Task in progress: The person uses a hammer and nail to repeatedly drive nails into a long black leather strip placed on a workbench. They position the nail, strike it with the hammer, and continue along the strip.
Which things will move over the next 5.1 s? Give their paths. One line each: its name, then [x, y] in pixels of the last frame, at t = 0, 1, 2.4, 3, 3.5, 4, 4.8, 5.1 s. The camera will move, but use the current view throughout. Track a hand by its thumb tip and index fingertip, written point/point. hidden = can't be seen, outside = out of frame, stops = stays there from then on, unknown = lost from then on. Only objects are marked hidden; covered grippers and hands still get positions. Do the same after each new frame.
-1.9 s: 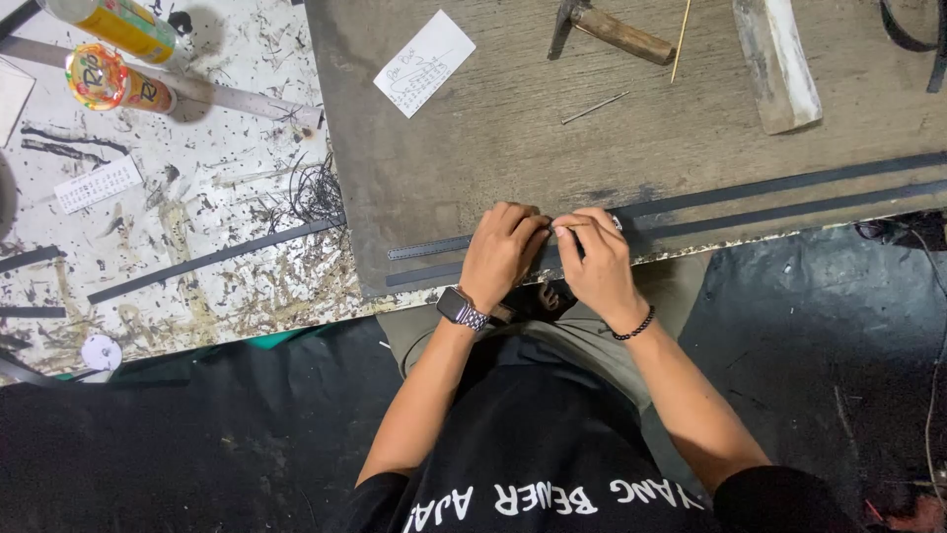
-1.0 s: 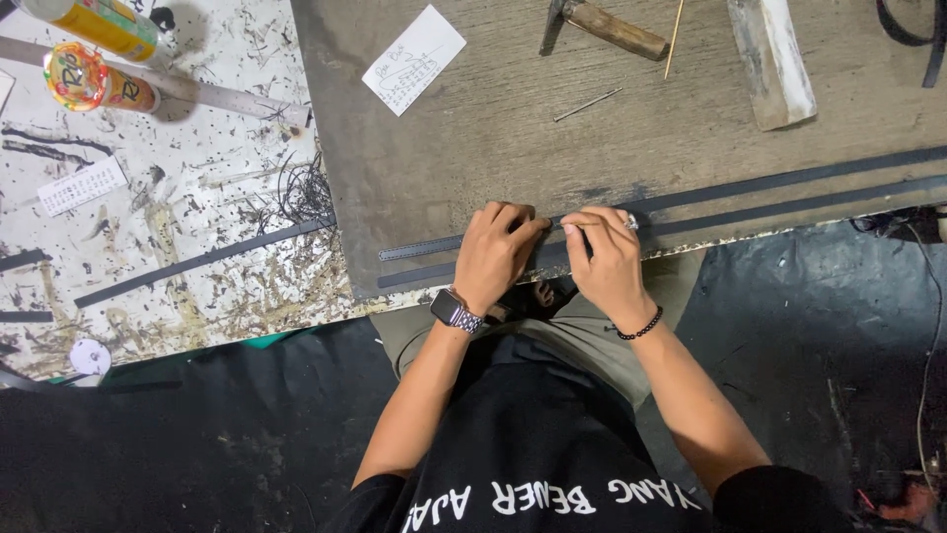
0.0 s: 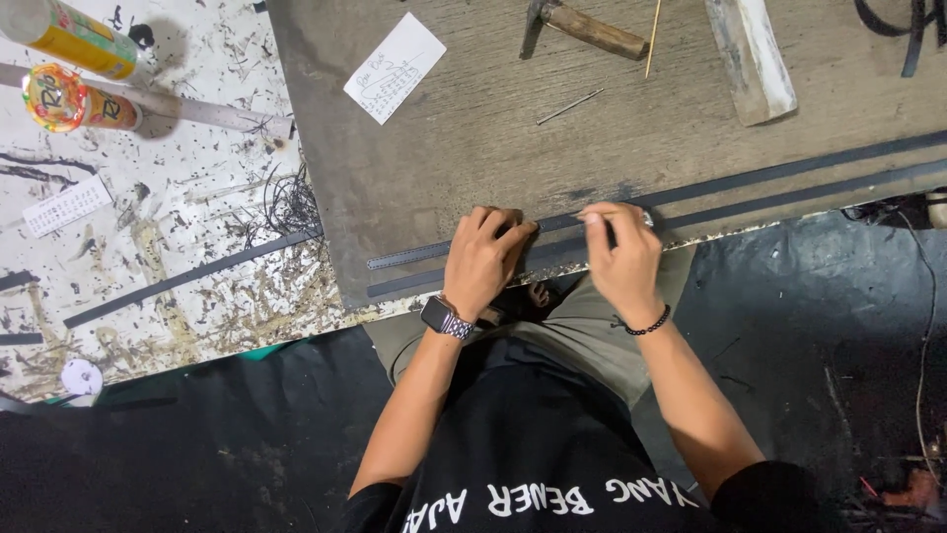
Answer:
short wooden marking stick: [592, 216] [627, 217] [618, 214] [661, 213] [662, 229] [896, 91] [785, 12] [770, 21]
black leather template strip with holes: [681, 192] [699, 189] [705, 190] [721, 187] [728, 162] [852, 98] outside [811, 66]
left hand: [526, 235]/[533, 231] [573, 225]/[571, 212] [576, 226]/[576, 217] [577, 225]/[578, 216] [631, 243]/[642, 227] [507, 218]/[503, 202] [502, 222]/[499, 207] [506, 225]/[503, 214]
right hand: [592, 213]/[588, 215] [623, 218]/[613, 220] [615, 211]/[613, 218] [666, 208]/[650, 217] [647, 229]/[646, 245] [896, 87]/[858, 99] [809, 22]/[792, 9] [834, 26]/[835, 11]

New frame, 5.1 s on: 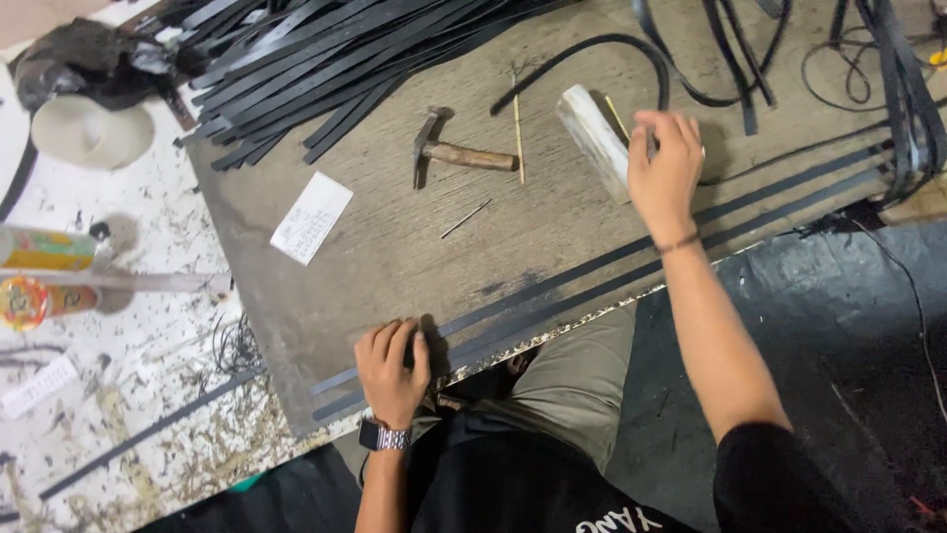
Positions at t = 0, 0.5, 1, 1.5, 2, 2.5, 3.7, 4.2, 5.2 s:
thin metal nail punch: [465, 218] [465, 218] [465, 218] [465, 218] [465, 218] [465, 218] hidden [413, 368] [382, 310]
long black leather strip: [607, 259] [607, 259] [561, 279] [638, 259] [425, 227] [351, 239] [352, 253] [357, 269] [367, 260]
left hand: [419, 332]/[415, 322] [364, 343]/[372, 328] [390, 349]/[381, 350] [331, 420]/[348, 409] [308, 463]/[328, 453] [362, 347]/[367, 342] [392, 362]/[395, 354] [374, 372]/[388, 381] [359, 320]/[364, 318]
right hand: [639, 128]/[635, 117] [536, 307]/[529, 303] [529, 302]/[525, 297] [688, 223]/[674, 220] [387, 279]/[381, 278] [351, 296]/[345, 289] [454, 249]/[466, 249] [412, 366]/[400, 363] [405, 359]/[385, 311]

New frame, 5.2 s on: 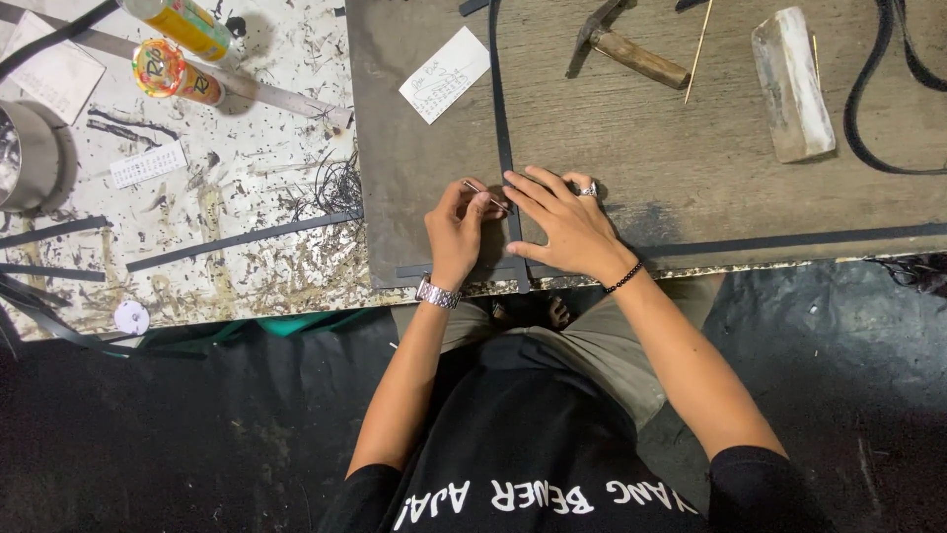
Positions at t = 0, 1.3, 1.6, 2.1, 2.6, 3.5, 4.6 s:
wooden-handled hammer: [629, 50] [629, 88] [579, 222] [592, 211] [604, 135] [604, 135] [604, 117]
thin metal nail punch: [487, 197] [516, 202] [520, 203] [521, 205] [517, 204] [489, 185] [511, 190]
left hand: [482, 189]/[485, 189] [505, 211]/[515, 204] [504, 212]/[519, 208] [505, 212]/[517, 209] [511, 214]/[514, 216] [495, 182]/[499, 191] [497, 201]/[511, 197]
right hand: [507, 245]/[503, 191] [623, 113]/[636, 128] [569, 252]/[591, 232] [578, 240]/[600, 221] [517, 227]/[507, 186] [510, 237]/[510, 192] [622, 143]/[620, 162]

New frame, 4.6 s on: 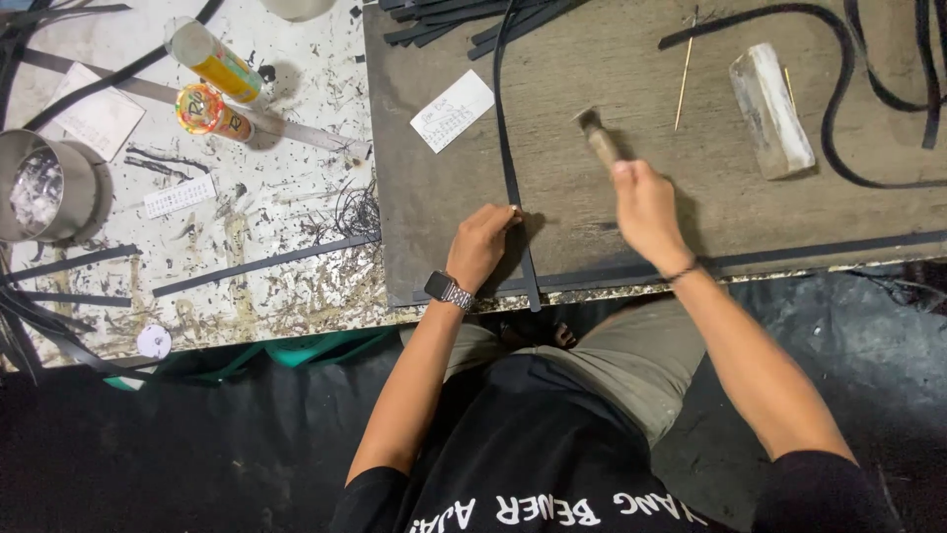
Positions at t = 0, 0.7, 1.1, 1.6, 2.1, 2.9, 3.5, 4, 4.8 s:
wooden-handled hammer: [601, 142] [568, 227] [582, 161] [582, 159] [582, 159] [582, 159] [587, 169] [579, 197] [607, 143]
thin metal nail punch: [516, 213] [519, 211] [520, 213] [491, 193] [499, 198] [501, 199] [516, 205] [522, 207] [470, 177]
left hand: [506, 221]/[519, 216] [509, 221]/[522, 218] [510, 221]/[523, 214] [477, 181]/[489, 188] [502, 196]/[508, 199] [505, 202]/[510, 207] [508, 215]/[516, 211] [510, 215]/[521, 208] [467, 175]/[480, 184]
right hand: [619, 164]/[617, 183] [569, 257]/[594, 260] [576, 192]/[602, 166] [517, 237]/[514, 203] [519, 248]/[522, 212] [520, 246]/[524, 211] [587, 195]/[605, 191] [586, 240]/[611, 235] [517, 240]/[513, 199]

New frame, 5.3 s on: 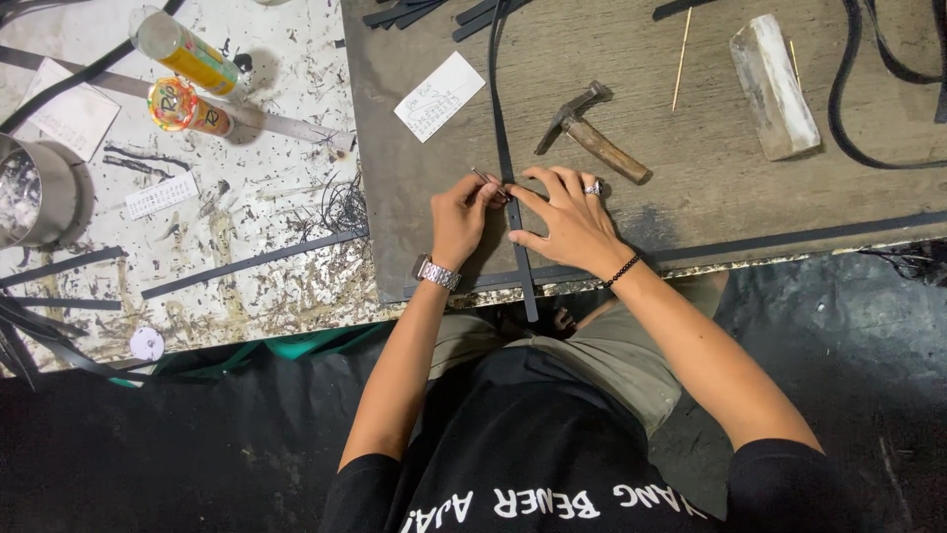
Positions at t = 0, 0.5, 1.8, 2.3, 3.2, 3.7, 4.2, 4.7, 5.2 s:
wooden-handled hammer: [592, 136] [592, 136] [592, 136] [592, 136] [592, 136] [607, 136] [600, 203] [594, 128] [594, 128]
thin metal nail punch: [490, 182] [504, 182] [506, 185] [489, 176] [505, 178] [507, 182] [514, 182] [513, 183] [481, 166]
left hand: [493, 179]/[499, 183] [501, 193]/[507, 194] [501, 197]/[510, 192] [493, 176]/[498, 183] [505, 187]/[507, 184] [509, 192]/[508, 189] [509, 192]/[511, 188] [511, 192]/[512, 189] [490, 165]/[494, 174]
right hand: [509, 234]/[507, 190] [548, 182]/[560, 152] [511, 217]/[517, 186] [510, 228]/[511, 185] [511, 231]/[526, 199] [605, 152]/[628, 144] [584, 221]/[586, 198] [568, 155]/[572, 122] [506, 227]/[509, 180]

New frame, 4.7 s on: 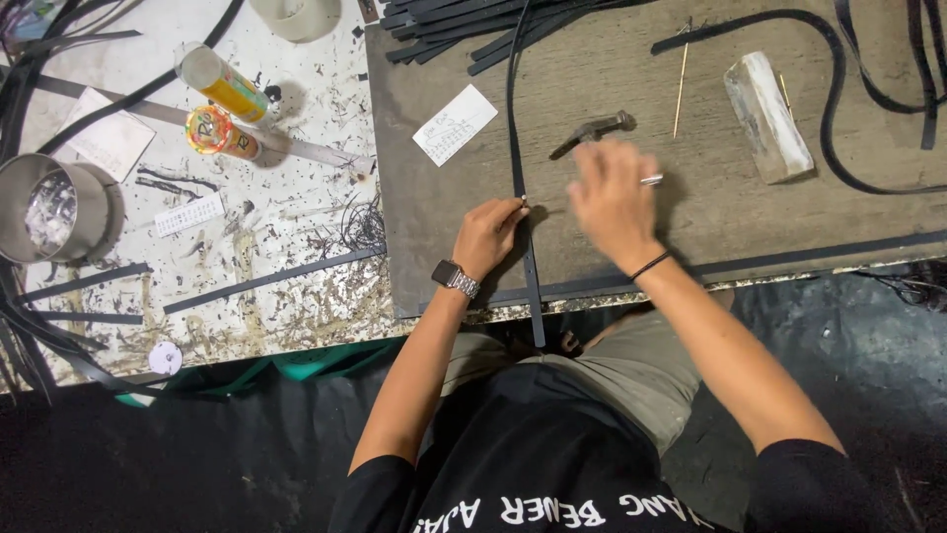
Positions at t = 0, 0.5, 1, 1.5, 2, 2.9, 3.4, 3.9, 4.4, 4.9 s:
wooden-handled hammer: [595, 138] [595, 138] [595, 138] [595, 138] [605, 150] [603, 159] [599, 155] [599, 155] [599, 155] [602, 147]
thin metal nail punch: [524, 203] [494, 187] [500, 188] [502, 188] [509, 193] [520, 197] [476, 183] [501, 190] [505, 191] [518, 200]
left hand: [523, 211]/[523, 208] [503, 186]/[506, 194] [507, 192]/[508, 196] [509, 192]/[508, 197] [506, 207]/[511, 206] [509, 207]/[518, 202] [471, 175]/[483, 186] [509, 196]/[510, 198] [511, 200]/[511, 199] [511, 211]/[518, 210]
right hand: [576, 177]/[580, 147] [517, 244]/[520, 200] [518, 244]/[521, 201] [517, 244]/[523, 201] [607, 182]/[630, 171] [593, 183]/[621, 186] [517, 231]/[512, 197] [516, 246]/[519, 197] [515, 246]/[525, 201] [607, 173]/[626, 163]

